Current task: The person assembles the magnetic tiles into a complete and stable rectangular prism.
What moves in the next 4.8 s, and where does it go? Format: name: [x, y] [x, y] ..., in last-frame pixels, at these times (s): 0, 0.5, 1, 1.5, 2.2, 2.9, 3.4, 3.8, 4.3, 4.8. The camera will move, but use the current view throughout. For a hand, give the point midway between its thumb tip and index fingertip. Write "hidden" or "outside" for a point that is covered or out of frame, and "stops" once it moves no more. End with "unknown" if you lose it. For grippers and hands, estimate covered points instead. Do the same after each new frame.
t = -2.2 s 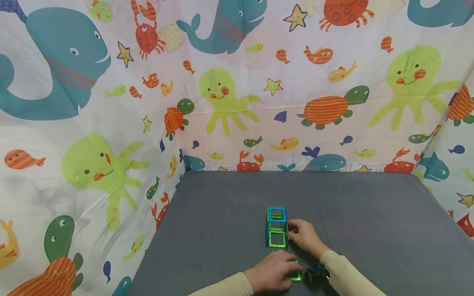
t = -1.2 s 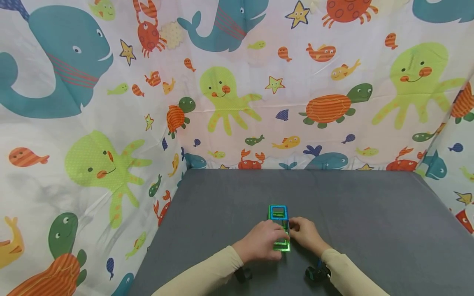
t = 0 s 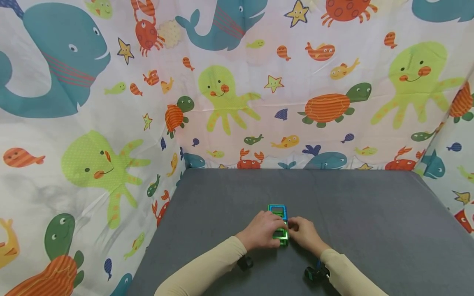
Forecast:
left hand: [285, 234] [284, 234] [283, 233] [282, 234] [282, 236] [274, 201] [273, 197] [270, 201] [263, 209] [267, 228]
right hand: [287, 228] [287, 227] [287, 227] [286, 226] [286, 227] [293, 225] [292, 237] [292, 237] [299, 227] [301, 223]

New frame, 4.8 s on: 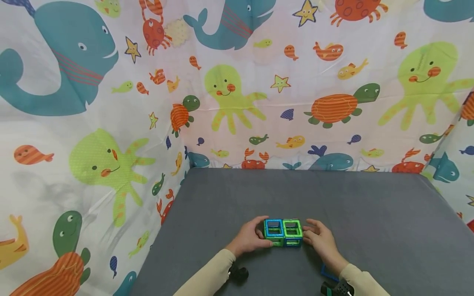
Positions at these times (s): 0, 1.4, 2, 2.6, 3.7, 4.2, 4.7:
blue square magnetic tile: [330, 270] [330, 268] [328, 261] [326, 252] [315, 240] [309, 234] [303, 232]
right hand: [306, 224] [320, 266] [321, 257] [320, 248] [312, 231] [307, 222] [302, 221]

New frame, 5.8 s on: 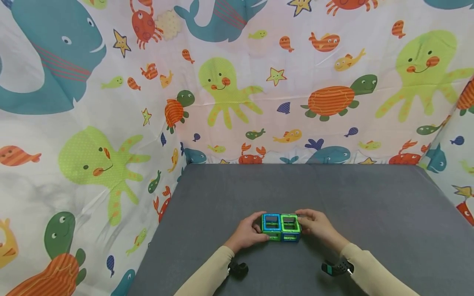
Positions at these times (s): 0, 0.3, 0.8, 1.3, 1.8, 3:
right hand: [297, 215] [299, 214] [297, 222] [295, 225] stops

